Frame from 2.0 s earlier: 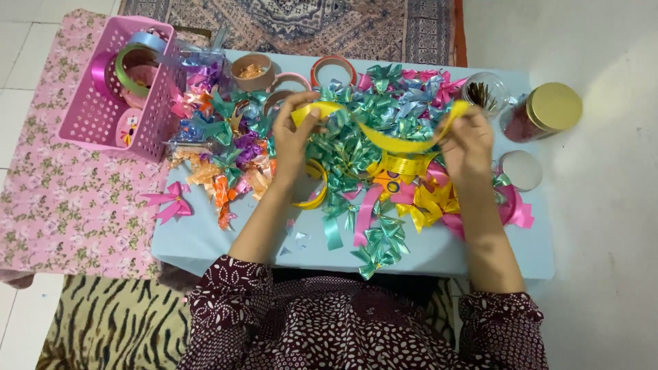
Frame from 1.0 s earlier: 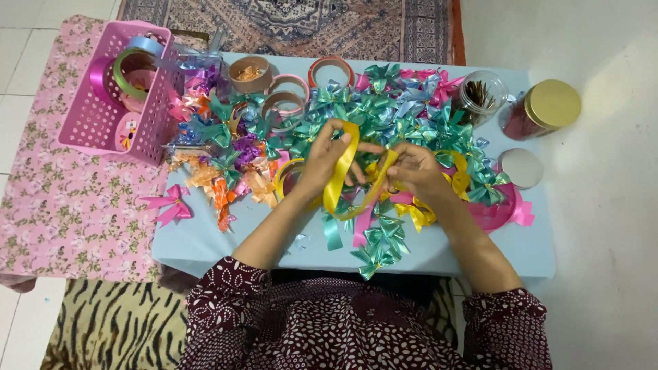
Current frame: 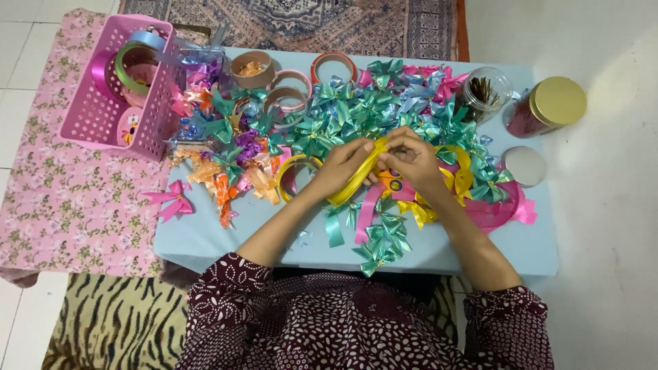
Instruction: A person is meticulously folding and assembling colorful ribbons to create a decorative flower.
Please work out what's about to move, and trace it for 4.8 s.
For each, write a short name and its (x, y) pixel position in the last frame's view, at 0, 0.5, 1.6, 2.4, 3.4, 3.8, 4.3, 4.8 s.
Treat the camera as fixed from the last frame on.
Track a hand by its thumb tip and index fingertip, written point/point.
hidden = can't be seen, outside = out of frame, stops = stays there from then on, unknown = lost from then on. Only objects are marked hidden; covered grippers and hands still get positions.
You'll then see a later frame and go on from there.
yellow ribbon strip: (354, 180) (357, 182) (362, 187) (369, 185) (367, 183) (371, 181) (369, 185) (361, 184)
left hand: (370, 145)/(382, 147) (373, 161)/(376, 150) (370, 150)/(372, 146) (368, 168)/(371, 144) (368, 148)/(372, 155) (366, 152)/(367, 150) (365, 157)/(375, 154) (376, 158)/(380, 161)

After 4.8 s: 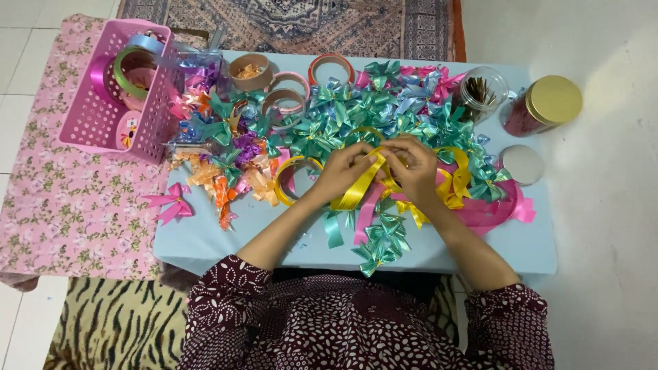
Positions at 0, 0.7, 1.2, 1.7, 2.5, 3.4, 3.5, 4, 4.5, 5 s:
yellow ribbon strip: (360, 184) (370, 179) (373, 177) (369, 178) (364, 182) (347, 197) (347, 198) (352, 188) (343, 195) (345, 190)
left hand: (375, 158)/(380, 161) (374, 164)/(374, 159) (374, 162)/(374, 153) (372, 163)/(374, 157) (368, 165)/(370, 161) (369, 169)/(371, 167) (370, 170)/(371, 168) (367, 164)/(372, 160) stops
right hand: (382, 149)/(383, 142) (388, 148)/(382, 140) (388, 150)/(383, 142) (384, 159)/(382, 151) (388, 163)/(380, 156) (380, 173)/(378, 171) (382, 169)/(379, 168) (379, 159)/(375, 158) (377, 176)/(376, 171) (381, 163)/(375, 162)

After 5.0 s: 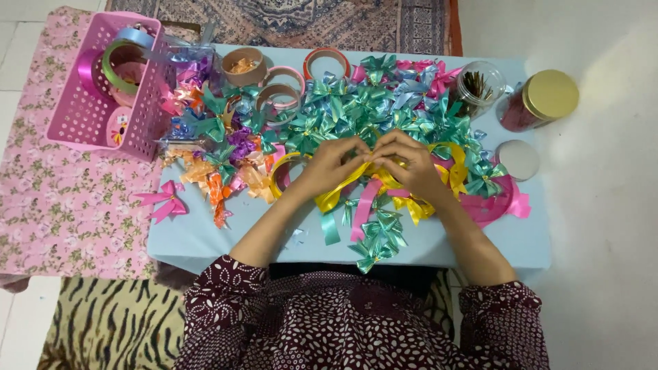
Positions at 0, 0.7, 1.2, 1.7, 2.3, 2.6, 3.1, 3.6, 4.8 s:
yellow ribbon strip: (341, 185) (348, 186) (348, 185) (346, 183) (345, 189) (356, 170) (356, 169) (354, 170) (353, 165)
left hand: (367, 159)/(368, 156) (361, 160)/(367, 158) (360, 159)/(365, 157) (357, 159)/(362, 155) (363, 160)/(369, 155) (363, 158)/(367, 154) (368, 157)/(369, 152) (365, 153)/(368, 148) (361, 149)/(361, 142)
right hand: (378, 157)/(372, 156) (377, 151)/(373, 150) (374, 152)/(369, 150) (374, 154)/(369, 155) (374, 151)/(369, 150) (374, 150)/(369, 146) (379, 147)/(375, 141) (378, 146)/(376, 138) (377, 187)/(372, 187)

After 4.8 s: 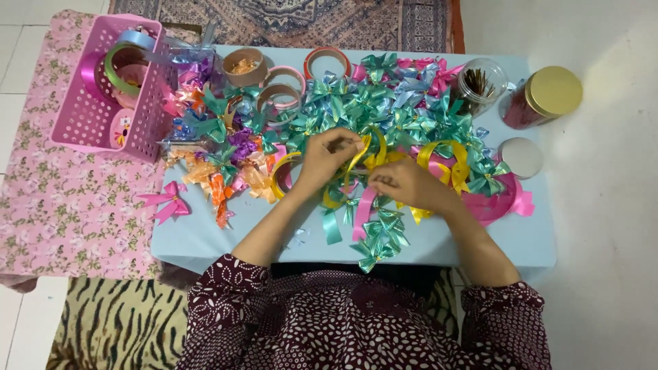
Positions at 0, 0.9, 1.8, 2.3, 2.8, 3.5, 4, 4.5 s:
orange-handled scissors: hidden (379, 178) (384, 170) (377, 169) (375, 170) (376, 169) stops
left hand: (361, 148)/(361, 141) (361, 147)/(360, 140) (355, 141)/(355, 137) stops
right hand: (377, 186)/(372, 186) (388, 175)/(380, 166) (382, 185)/(376, 157) (380, 183)/(373, 162) (375, 185)/(368, 165) (377, 182)/(371, 161) (378, 180)/(369, 161) (378, 175)/(373, 156)

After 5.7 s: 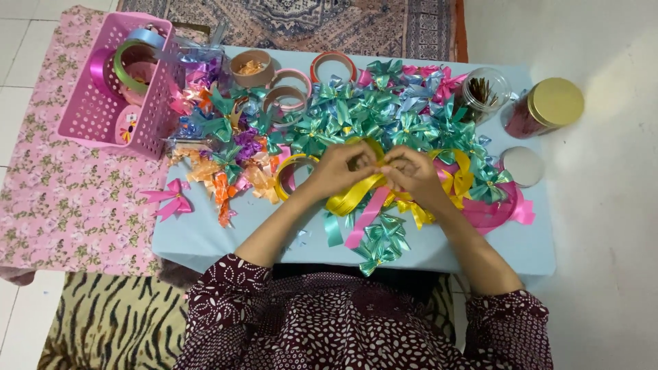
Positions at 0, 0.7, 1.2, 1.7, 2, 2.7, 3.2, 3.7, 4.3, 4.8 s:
yellow ribbon strip: (356, 190) (377, 170) (360, 138) (368, 117) (369, 131) (353, 125) (367, 134) (381, 139) (379, 144) (377, 144)
left hand: (375, 170)/(374, 164) (378, 179)/(383, 146) (371, 151)/(367, 151) (365, 144)/(367, 146) (374, 160)/(372, 154) (362, 149)/(357, 139) (369, 158)/(369, 146) (376, 166)/(373, 156) (374, 162)/(367, 160) (375, 162)/(372, 150)
right hand: (386, 168)/(386, 162) (395, 152)/(396, 144) (386, 164)/(390, 156) (386, 162)/(389, 159) (375, 164)/(382, 163) (379, 162)/(380, 156) (386, 159)/(388, 151) (383, 167)/(393, 166) stops

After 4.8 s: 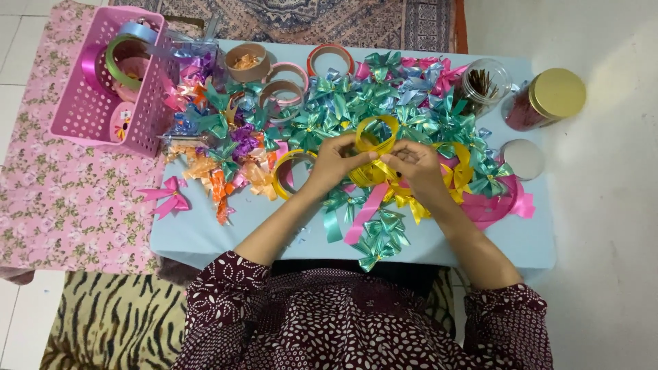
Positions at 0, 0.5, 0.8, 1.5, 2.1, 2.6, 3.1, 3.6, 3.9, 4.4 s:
yellow ribbon strip: (376, 138) (374, 138) (385, 151) (379, 159) (375, 169) (374, 168) (377, 163) (368, 138) stops
left hand: (373, 156)/(371, 144) (372, 157)/(370, 149) (380, 168)/(381, 158) (369, 167)/(368, 166) (366, 171)/(374, 166) (374, 170)/(375, 166) (376, 167)/(379, 157) (367, 140)/(371, 139) stops
right hand: (379, 159)/(389, 157) (381, 158)/(389, 154) (420, 133)/(393, 144) (387, 162)/(395, 168) (381, 166)/(383, 159) (384, 167)/(387, 159) (386, 165)/(389, 156) (375, 139)/(379, 132) (378, 136)/(378, 127) (376, 133)/(375, 123)

